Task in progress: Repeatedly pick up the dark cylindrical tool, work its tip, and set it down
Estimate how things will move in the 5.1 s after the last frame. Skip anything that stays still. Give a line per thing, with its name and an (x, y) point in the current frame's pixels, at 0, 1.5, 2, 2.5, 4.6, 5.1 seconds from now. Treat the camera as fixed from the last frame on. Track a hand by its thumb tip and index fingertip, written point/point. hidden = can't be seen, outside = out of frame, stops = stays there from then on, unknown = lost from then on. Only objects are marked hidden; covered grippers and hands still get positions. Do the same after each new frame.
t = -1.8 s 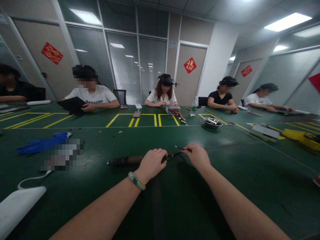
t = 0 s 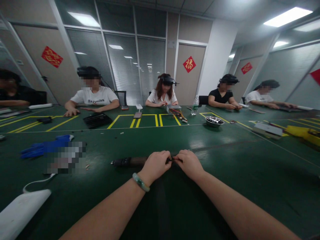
dark cylindrical corded electric screwdriver: (142, 161) (192, 149) hidden hidden (232, 152) (232, 152)
left hand: (171, 162)/(169, 161) (172, 162)/(173, 152) (172, 162)/(169, 150) unknown
right hand: (176, 160)/(174, 160) (220, 150)/(217, 152) unknown

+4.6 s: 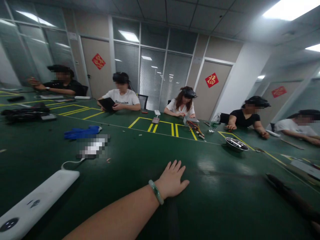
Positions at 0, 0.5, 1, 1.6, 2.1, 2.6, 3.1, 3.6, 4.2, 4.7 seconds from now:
dark cylindrical corded electric screwdriver: (295, 199) (295, 199) (214, 171) (181, 168) (189, 174) (198, 173) (195, 173) (190, 173) (185, 172) (181, 171)
left hand: (191, 182)/(187, 167) (191, 181)/(186, 165) (192, 183)/(188, 159) (184, 174)/(188, 157) (187, 176)/(190, 170) (189, 181)/(191, 175) stops

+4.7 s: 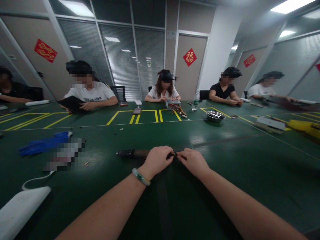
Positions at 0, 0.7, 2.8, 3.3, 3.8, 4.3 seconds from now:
dark cylindrical corded electric screwdriver: (145, 154) (143, 155) (242, 151) (242, 151) (242, 146) (236, 143)
left hand: (173, 157)/(173, 155) (173, 157)/(172, 153) (170, 164)/(172, 149) (171, 169)/(174, 152) (173, 159)/(172, 148) (174, 159)/(172, 148)
right hand: (180, 156)/(176, 155) (177, 156)/(176, 155) (154, 176)/(149, 156) (159, 173)/(154, 154) (244, 147)/(262, 151) (241, 146)/(249, 146)

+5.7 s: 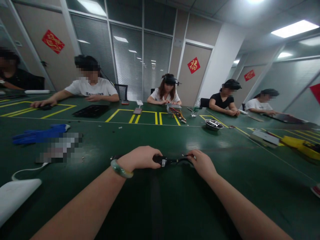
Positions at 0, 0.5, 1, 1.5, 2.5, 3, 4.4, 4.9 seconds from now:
left hand: (161, 166)/(162, 158) (173, 164)/(171, 158) (172, 164)/(171, 163) (172, 164)/(170, 162) (171, 164)/(170, 162) (171, 164)/(170, 162) (171, 165)/(172, 152) (172, 168)/(172, 154)
right hand: (189, 157)/(188, 157) (179, 155)/(178, 156) (180, 162)/(178, 162) (178, 164)/(177, 164) (176, 163)/(175, 164) (176, 163)/(173, 162) unknown

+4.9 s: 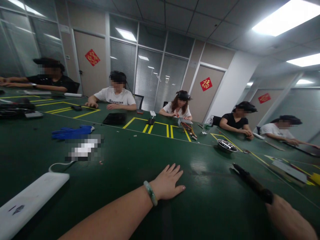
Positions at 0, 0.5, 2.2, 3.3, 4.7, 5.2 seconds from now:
dark cylindrical corded electric screwdriver: hidden (261, 189) (153, 170) (156, 172) (160, 172) (159, 171)
left hand: (186, 187)/(185, 172) (181, 190)/(186, 173) (185, 172)/(185, 160) (183, 180)/(181, 177) stops

